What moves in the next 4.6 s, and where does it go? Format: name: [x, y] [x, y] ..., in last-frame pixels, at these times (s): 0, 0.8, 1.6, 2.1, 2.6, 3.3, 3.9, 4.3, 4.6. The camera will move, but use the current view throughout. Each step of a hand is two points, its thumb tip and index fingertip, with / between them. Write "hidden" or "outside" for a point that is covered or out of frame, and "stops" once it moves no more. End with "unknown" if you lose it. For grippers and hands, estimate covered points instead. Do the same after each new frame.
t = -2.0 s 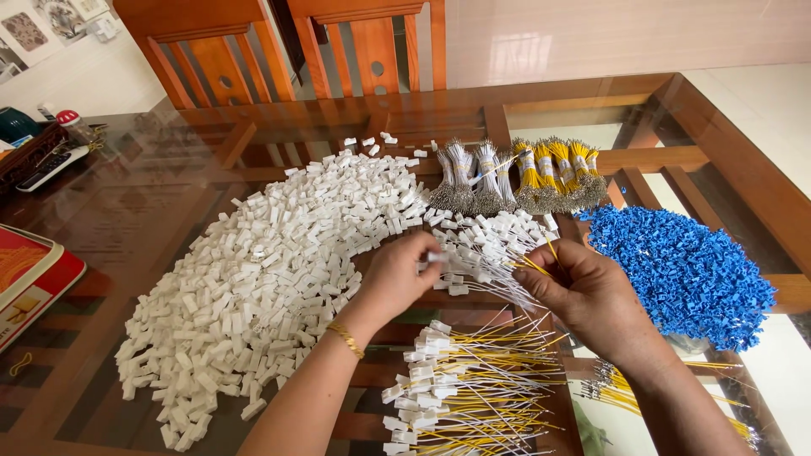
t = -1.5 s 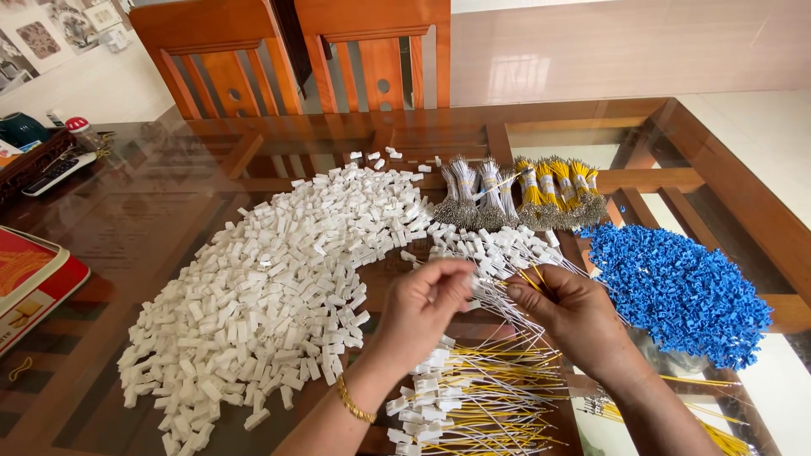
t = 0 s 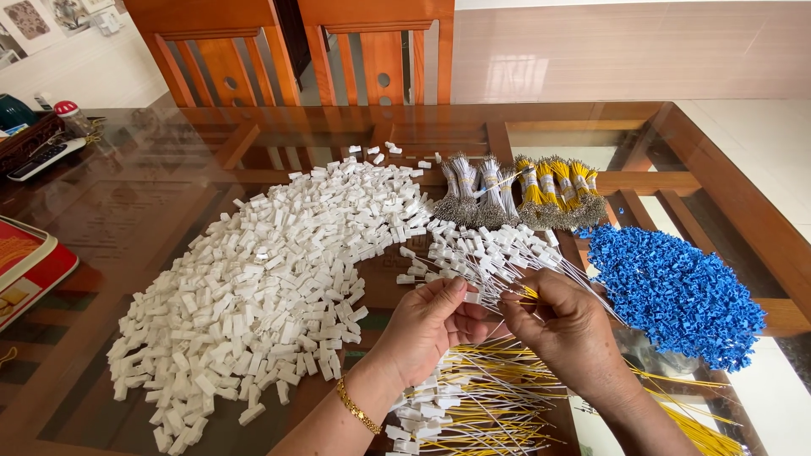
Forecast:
small bunch of yellow wires: [526, 293] [508, 301] [549, 257] [555, 262] [537, 280] [501, 309] [491, 304] [582, 242] [554, 253]
white connector with white wire: hidden hidden hidden [477, 233] [447, 265] [470, 312] [470, 313] [440, 335] hidden
left hand: [459, 284]/[474, 296] [471, 298]/[476, 299] [462, 305]/[463, 289] [478, 241]/[484, 234] [446, 270]/[447, 263] [459, 307]/[470, 311] [461, 309]/[469, 312] [441, 339]/[445, 325] [432, 274]/[435, 265]
right hand: [505, 308]/[507, 306] [502, 317]/[507, 316] [551, 264]/[548, 265] [538, 275]/[541, 272] [510, 293]/[509, 294] [491, 324]/[499, 324] [489, 322]/[494, 320] [563, 253]/[541, 254] [558, 262]/[551, 270]

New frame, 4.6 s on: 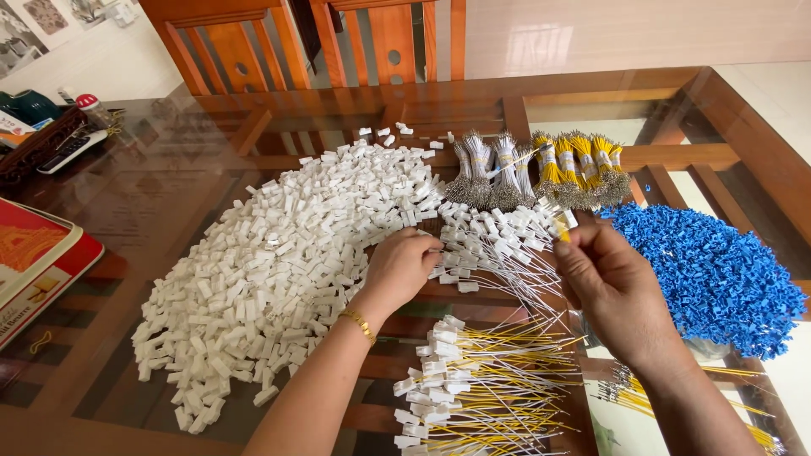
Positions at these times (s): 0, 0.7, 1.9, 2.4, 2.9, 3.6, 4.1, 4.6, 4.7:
small bunch of yellow wires: [564, 234] [505, 269] [512, 273] [514, 272] [514, 276] [517, 269] [509, 274] [533, 257] [566, 239]
white connector with white wire: [438, 251] [469, 265] [478, 275] [480, 279] [476, 281] [477, 284] [482, 286] [467, 319] [445, 329]
left hand: [439, 259]/[442, 249] [473, 276]/[481, 262] [479, 290]/[485, 282] [471, 283]/[479, 272] [461, 279]/[473, 270] [462, 281]/[474, 274] [468, 283]/[478, 278] [464, 318]/[470, 310] [453, 336]/[458, 322]
right hand: [568, 244]/[560, 253] [505, 286]/[503, 285] [504, 289]/[499, 296] [501, 290]/[500, 300] [503, 295]/[508, 295] [506, 291]/[510, 299] [507, 294]/[517, 299] [528, 272]/[523, 280] [551, 259]/[538, 258]

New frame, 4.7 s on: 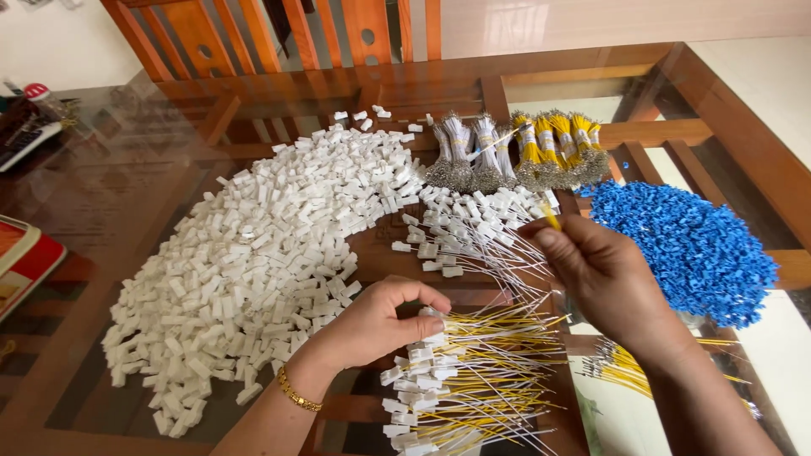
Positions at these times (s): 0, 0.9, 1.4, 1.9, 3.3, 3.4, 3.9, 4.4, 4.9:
small bunch of yellow wires: [551, 219] [505, 245] [512, 242] [529, 242] [503, 254] [500, 256] [493, 260] [506, 247] [537, 218]
white connector with white wire: hidden hidden [452, 269] [458, 251] [459, 269] [461, 271] [462, 275] [455, 293] [413, 280]
left hand: [440, 322]/[445, 307] [430, 256]/[436, 246] [451, 277]/[451, 269] [454, 262]/[455, 256] [447, 267]/[460, 264] [450, 269]/[463, 264] [454, 274]/[467, 268] [449, 296]/[458, 288] [402, 215]/[404, 198]
right hand: [537, 240]/[523, 239] [513, 254]/[503, 257] [504, 259]/[503, 257] [507, 258]/[502, 254] [492, 277]/[505, 280] [491, 277]/[504, 281] [486, 282]/[497, 283] [498, 264]/[503, 270] [540, 227]/[534, 235]

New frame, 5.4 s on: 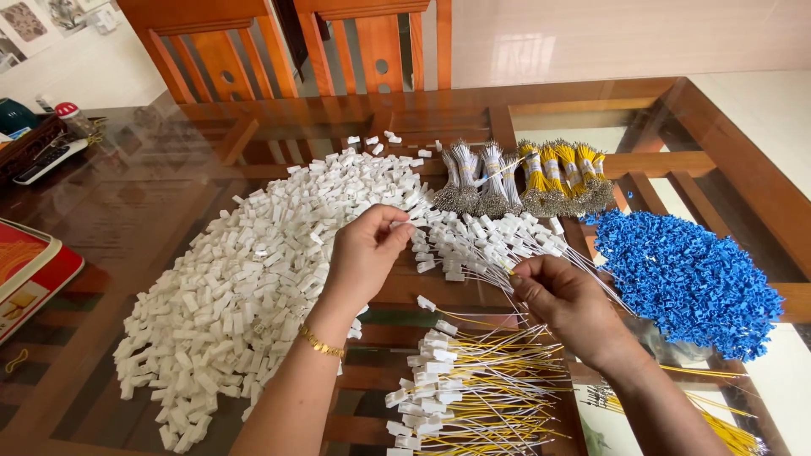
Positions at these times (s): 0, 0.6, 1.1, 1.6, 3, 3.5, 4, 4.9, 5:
small bunch of yellow wires: [514, 275] [486, 285] [512, 282] [514, 287] [486, 306] [525, 272] [504, 287] hidden hidden
white connector with white wire: [408, 225] [469, 283] [469, 288] [474, 297] [475, 323] [446, 331] [446, 331] hidden hidden
white connector with white wire: hidden hidden hidden hidden [414, 271] [414, 267] [445, 274] [482, 297] [482, 296]
left hand: [413, 236]/[412, 234] [478, 297]/[480, 295] [462, 290]/[479, 281] [465, 297]/[479, 289] [466, 317]/[474, 315] [417, 276]/[411, 262] [451, 283]/[453, 265] [472, 301]/[478, 287] [472, 300]/[478, 286]
right hand: [518, 285]/[512, 284] [501, 300]/[495, 295] [508, 299]/[508, 300] [508, 306]/[513, 306] [493, 320]/[506, 328] [523, 282]/[518, 272] [510, 299]/[507, 299] [506, 295]/[506, 300] [503, 297]/[504, 300]

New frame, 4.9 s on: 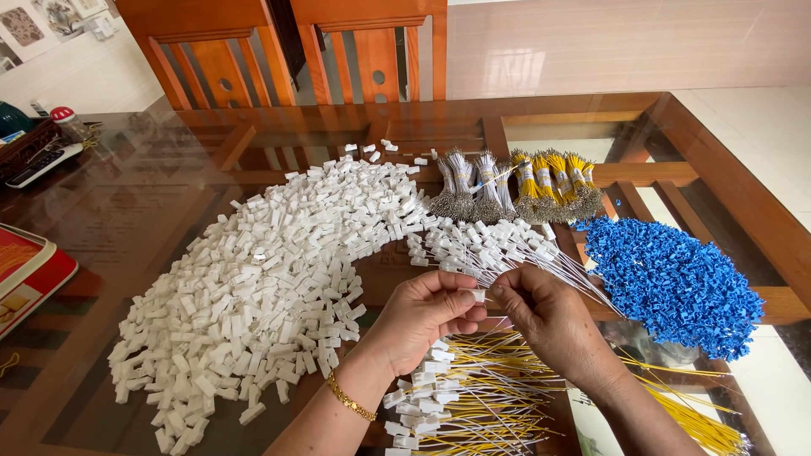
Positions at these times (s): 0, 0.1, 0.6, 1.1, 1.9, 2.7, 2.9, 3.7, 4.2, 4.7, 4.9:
white connector with white wire: [478, 295] [478, 294] [472, 292] [473, 295] [461, 322] hidden hidden hidden hidden hidden hidden
thick bunch of yellow wires: hidden hidden hidden hidden [632, 366] [666, 332] [690, 327] [546, 275] [560, 238] [539, 251] [537, 251]
left hand: [467, 300]/[472, 287] [467, 299]/[472, 286] [465, 297]/[469, 284] [467, 301]/[471, 290] [458, 329]/[462, 326] [661, 437]/[661, 407] [665, 398]/[663, 375] [518, 226]/[555, 232] [411, 237]/[424, 231] [410, 239]/[419, 239] [401, 246]/[422, 239]
right hand: [499, 295]/[499, 300] [497, 297]/[497, 300] [495, 298]/[495, 302] [497, 303]/[498, 303] [630, 381]/[637, 345] [683, 350]/[671, 348] [706, 348]/[686, 352] [556, 298]/[552, 306] [543, 257]/[538, 253] [522, 266]/[517, 267] [522, 268]/[517, 276]

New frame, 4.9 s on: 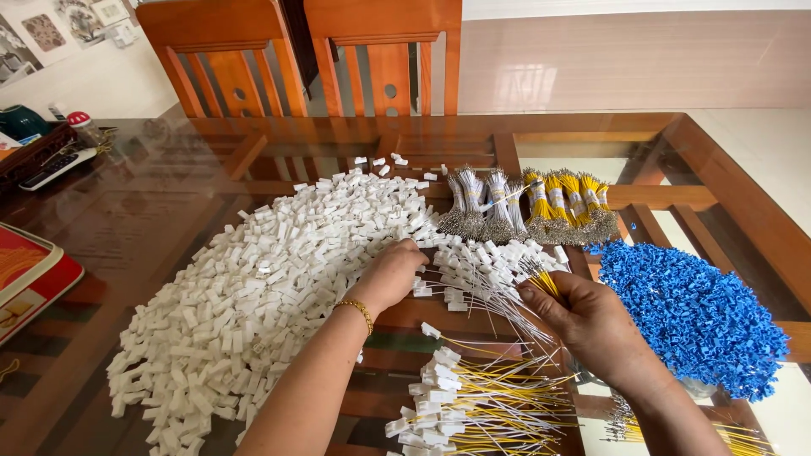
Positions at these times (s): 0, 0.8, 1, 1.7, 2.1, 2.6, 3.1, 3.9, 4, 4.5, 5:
thick bunch of yellow wires: [545, 282] [537, 304] [536, 312] [528, 316] [529, 310] [513, 325] [556, 294] [563, 276] [558, 276] [537, 297] [530, 306]
white connector with white wire: [422, 265] [469, 308] [473, 316] [473, 323] [474, 324] [476, 329] [474, 341] [437, 341] [437, 341] [437, 341] hidden
white connector with white wire: hidden hidden hidden hidden hidden hidden hidden [420, 294] [425, 292] [431, 267] [474, 314]
left hand: [403, 269]/[425, 261] [461, 315]/[473, 299] [463, 321]/[477, 308] [460, 320]/[479, 315] [458, 320]/[475, 317] [466, 321]/[478, 320] [467, 343]/[475, 339] [423, 305]/[421, 289] [421, 303]/[424, 293] [430, 278]/[434, 266] [466, 318]/[477, 302]
right hand: [528, 300]/[523, 307] [516, 320]/[537, 336] [521, 329]/[536, 330] [513, 334]/[522, 330] [509, 332]/[516, 344] [505, 349]/[517, 341] [531, 312]/[524, 317] [549, 292]/[539, 300] [545, 293]/[535, 305] [519, 322]/[519, 323] [508, 323]/[511, 334]

